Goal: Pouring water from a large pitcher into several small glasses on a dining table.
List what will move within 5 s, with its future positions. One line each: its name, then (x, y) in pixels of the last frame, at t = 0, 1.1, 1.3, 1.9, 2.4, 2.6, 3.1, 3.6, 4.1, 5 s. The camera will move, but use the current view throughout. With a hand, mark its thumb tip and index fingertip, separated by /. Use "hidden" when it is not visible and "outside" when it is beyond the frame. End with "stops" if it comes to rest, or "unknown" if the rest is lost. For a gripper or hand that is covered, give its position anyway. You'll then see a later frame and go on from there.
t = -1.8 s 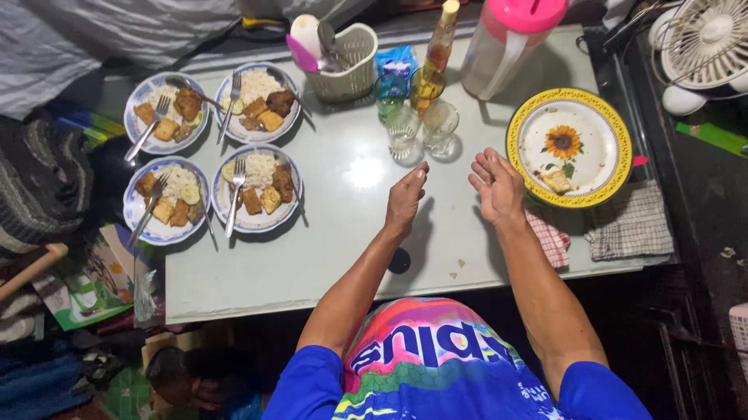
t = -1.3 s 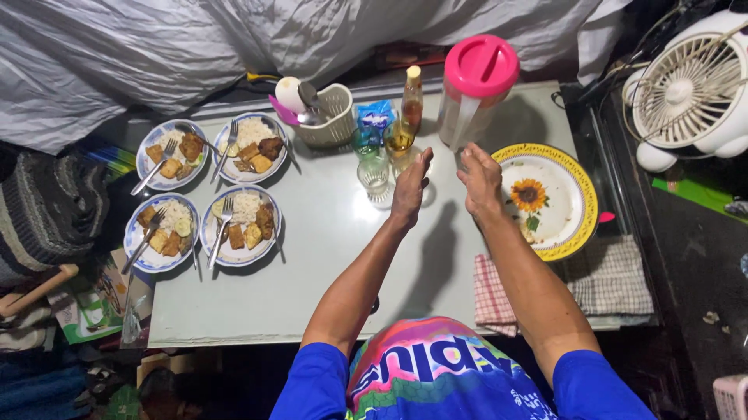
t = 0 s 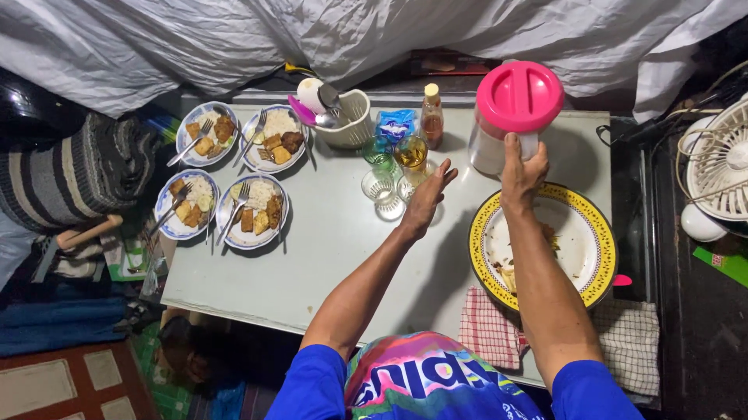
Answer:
clear plastic pitcher with pink lid: (512, 120) (440, 122) (430, 132) (430, 149) (431, 152) (430, 153) (436, 158) (439, 159) (433, 160) (430, 162)
left hand: (438, 167)/(447, 159) (493, 165)/(461, 108) (501, 157)/(460, 98) (486, 144)/(442, 112) (477, 144)/(441, 117) (465, 142)/(441, 117) (473, 133)/(452, 110) (478, 131)/(463, 110) (466, 131)/(451, 112) (461, 132)/(447, 114)
right hand: (511, 133)/(515, 149) (494, 100)/(506, 120) (495, 107)/(503, 113) (495, 120)/(511, 128) (497, 119)/(514, 126) (495, 120)/(511, 127) (489, 127)/(506, 131) (489, 129)/(504, 131) (484, 127)/(498, 129) (475, 129)/(492, 134)

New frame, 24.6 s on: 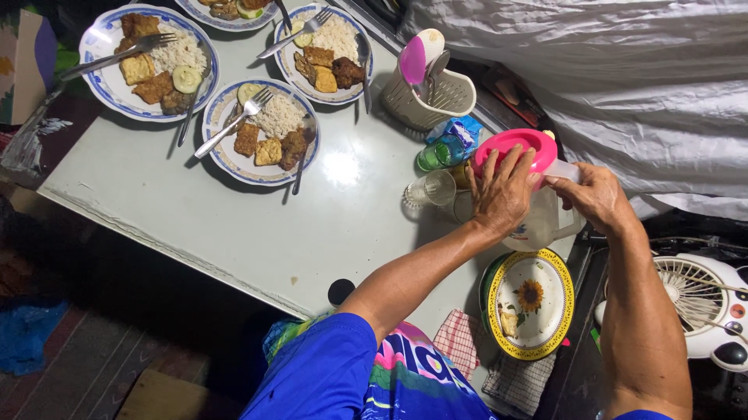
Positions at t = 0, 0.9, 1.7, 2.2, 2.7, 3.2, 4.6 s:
right hand: (551, 181)/(561, 192) (553, 180)/(561, 190) (549, 179)/(560, 189) (549, 179)/(560, 189) (548, 178)/(558, 187) (555, 167)/(561, 191) (552, 165)/(561, 192)

